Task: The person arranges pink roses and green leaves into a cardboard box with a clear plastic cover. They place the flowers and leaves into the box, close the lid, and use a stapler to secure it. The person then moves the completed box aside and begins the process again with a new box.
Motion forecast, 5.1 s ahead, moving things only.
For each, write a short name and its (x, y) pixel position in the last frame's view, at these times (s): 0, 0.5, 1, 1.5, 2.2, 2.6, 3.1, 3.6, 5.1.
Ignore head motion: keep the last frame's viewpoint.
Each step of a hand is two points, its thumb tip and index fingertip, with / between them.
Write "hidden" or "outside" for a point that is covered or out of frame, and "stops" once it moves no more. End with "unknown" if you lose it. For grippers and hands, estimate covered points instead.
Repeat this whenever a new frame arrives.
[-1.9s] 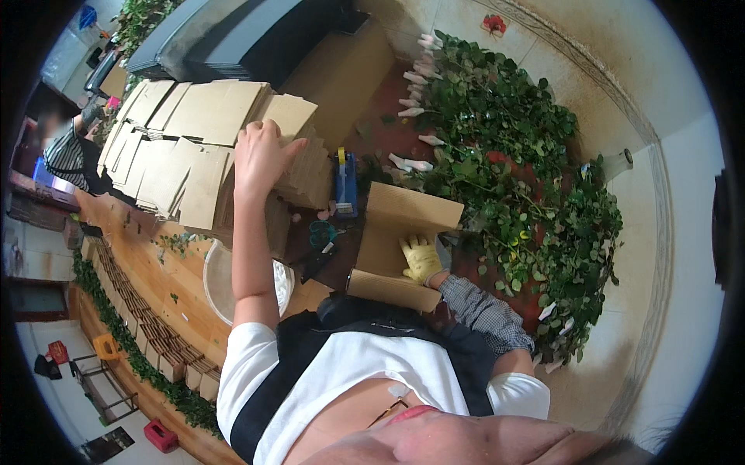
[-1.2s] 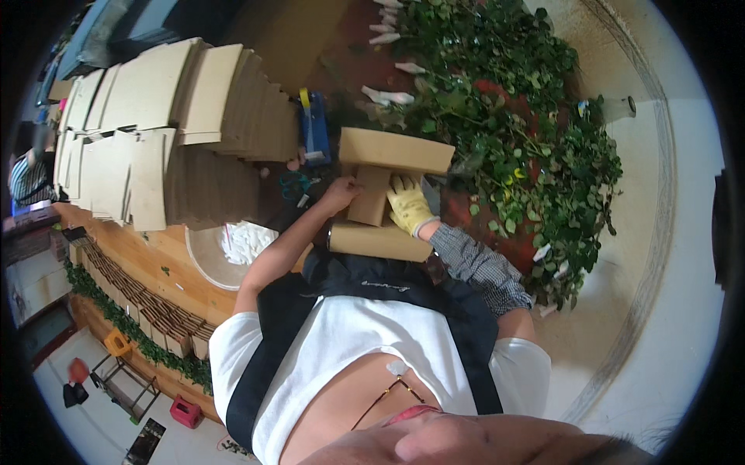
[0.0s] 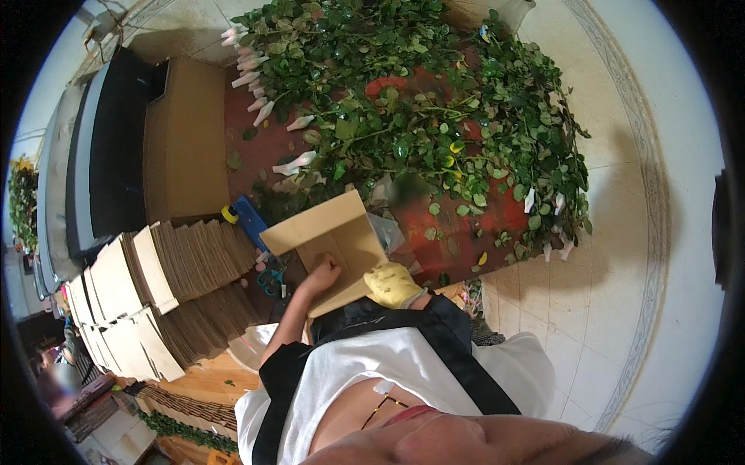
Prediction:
pink rose with leafy stem: (355, 119) (342, 113) (357, 221) (379, 253) stops
pink rose with leafy stem: hidden hidden hidden hidden (300, 35) (309, 66) (306, 53) hidden hidden
pink rose with leafy stem: hidden hidden hidden hidden hidden hidden hidden (312, 44) (321, 144)
left hand: (339, 267)/(331, 267) (339, 273)/(331, 271) (324, 255)/(332, 265) (339, 280)/(339, 271) (346, 288)/(341, 283) (342, 286)/(338, 279) (343, 282)/(339, 276) (345, 284)/(340, 278) (343, 276)/(339, 267)
right hand: (369, 287)/(371, 282) (377, 105)/(378, 105) (441, 212)/(433, 205) (414, 181)/(408, 163) (334, 45)/(330, 18) (335, 88)/(339, 82) (320, 92)/(319, 68) (335, 53)/(337, 55) (343, 136)/(338, 127)

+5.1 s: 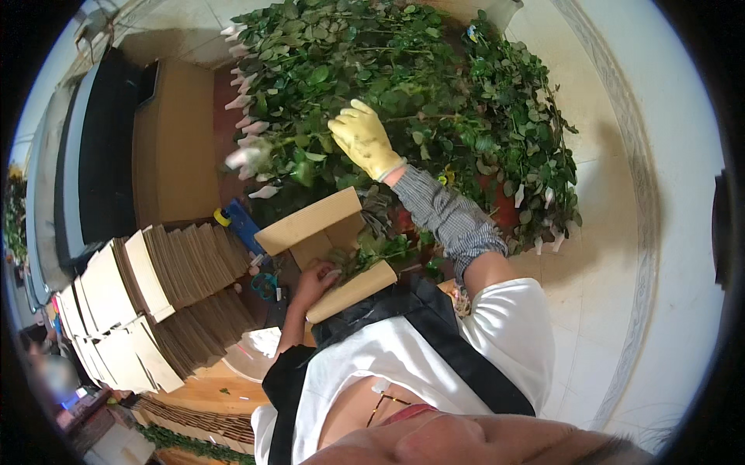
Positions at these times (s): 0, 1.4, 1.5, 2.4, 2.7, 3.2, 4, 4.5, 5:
pink rose with leafy stem: (317, 142) (396, 89) (400, 91) (362, 249) stops
pink rose with leafy stem: hidden hidden hidden hidden hidden (334, 152) (380, 75) (346, 118) (362, 235)
left hand: (336, 276)/(332, 268) (340, 267)/(334, 259) (339, 267)/(333, 259) (334, 272)/(333, 252) (335, 268)/(334, 253) (328, 272)/(328, 260) (330, 270)/(332, 257) (327, 270)/(329, 256) (324, 270)/(325, 259)
right hand: (337, 134)/(332, 126) (448, 102)/(448, 88) (446, 105)/(449, 93) (410, 242)/(410, 232) (405, 185)/(408, 178) (383, 145)/(375, 134) (459, 90)/(456, 74) (421, 127)/(412, 110) (402, 221)/(400, 221)

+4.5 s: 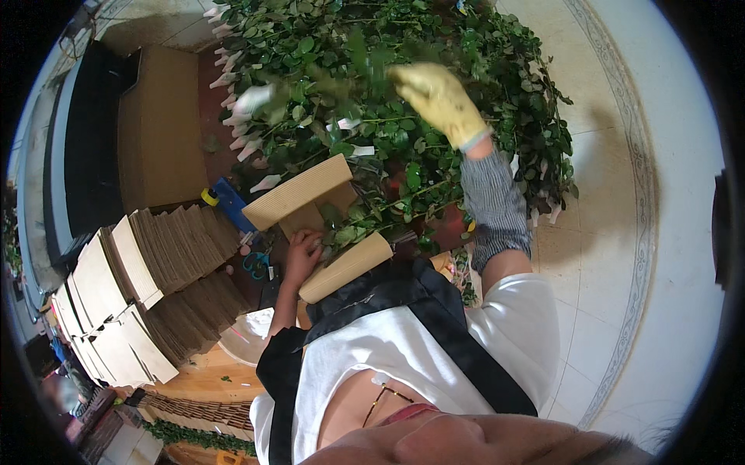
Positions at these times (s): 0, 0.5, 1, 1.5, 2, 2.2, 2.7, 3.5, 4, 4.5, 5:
pink rose with leafy stem: (324, 88) (347, 209) (345, 211) (353, 213) stops
pink rose with leafy stem: hidden hidden hidden (322, 120) (330, 123) (322, 128) (294, 92) (349, 201) stops
pink rose with leafy stem: hidden hidden hidden hidden hidden hidden hidden hidden hidden (300, 110) (275, 41)
right hand: (402, 93)/(392, 76) (390, 193)/(388, 193) (400, 200)/(393, 188) (378, 140)/(377, 128) (393, 121)/(385, 111) (392, 130)/(384, 122) (407, 74)/(390, 56) (426, 184)/(421, 180) (419, 194)/(421, 186) (380, 124)/(372, 105) (351, 47)/(347, 47)

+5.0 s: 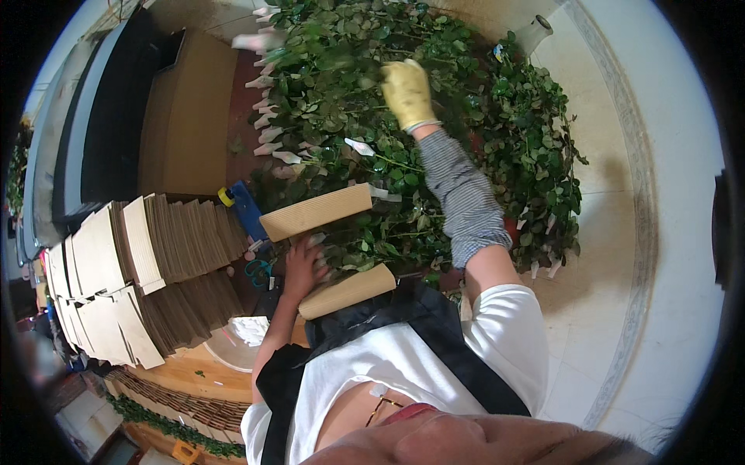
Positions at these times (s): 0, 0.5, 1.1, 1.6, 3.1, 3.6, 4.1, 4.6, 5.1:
pink rose with leafy stem: (363, 239) (363, 239) (363, 239) (363, 239) (363, 239) (346, 242) (339, 245) stops
pink rose with leafy stem: (363, 235) (363, 235) (363, 235) (363, 235) (363, 235) (363, 235) (345, 232) (339, 234) (339, 234)
pink rose with leafy stem: (326, 56) (409, 121) (353, 220) (355, 230) (345, 223) (345, 223) (345, 223) (348, 223) (352, 221)
bunch of white mesh bud sleeves: hidden hidden hidden hidden (299, 270) (299, 264) (291, 273) (296, 271) (274, 307)
left hand: (325, 267)/(321, 245) (325, 262)/(320, 241) (321, 262)/(314, 242) (319, 257)/(313, 236) (304, 269)/(300, 272) (307, 265)/(302, 266) (291, 263)/(289, 263) (295, 258)/(294, 259) (271, 309)/(267, 303)
right hand: (396, 78)/(392, 77) (499, 136)/(492, 117) (439, 202)/(424, 190) (402, 223)/(399, 215) (344, 262)/(354, 259) (344, 250)/(349, 245) (348, 241)/(354, 238) (342, 231)/(345, 224) (344, 228)/(350, 224)

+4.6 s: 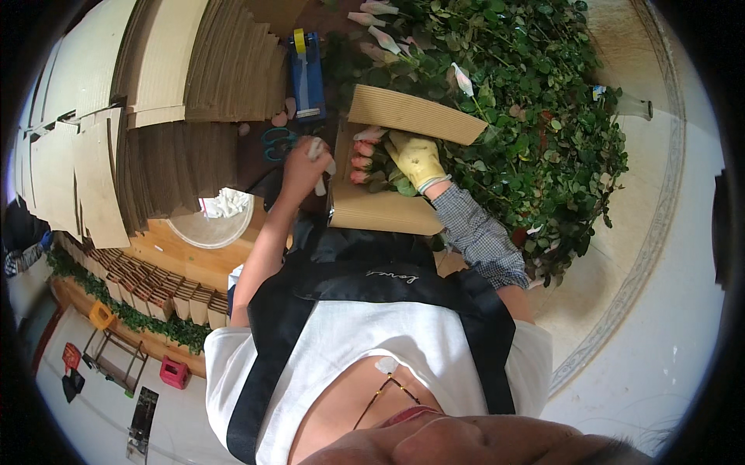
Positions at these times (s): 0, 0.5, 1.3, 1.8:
bunch of white mesh bud sleeves: (320, 160) (269, 190) hidden hidden
left hand: (327, 146)/(323, 146) (267, 191)/(261, 183) (313, 182)/(308, 184) (341, 164)/(343, 161)
right hand: (389, 143)/(395, 137) (391, 139)/(398, 139) (371, 162)/(374, 154) (367, 183)/(374, 172)

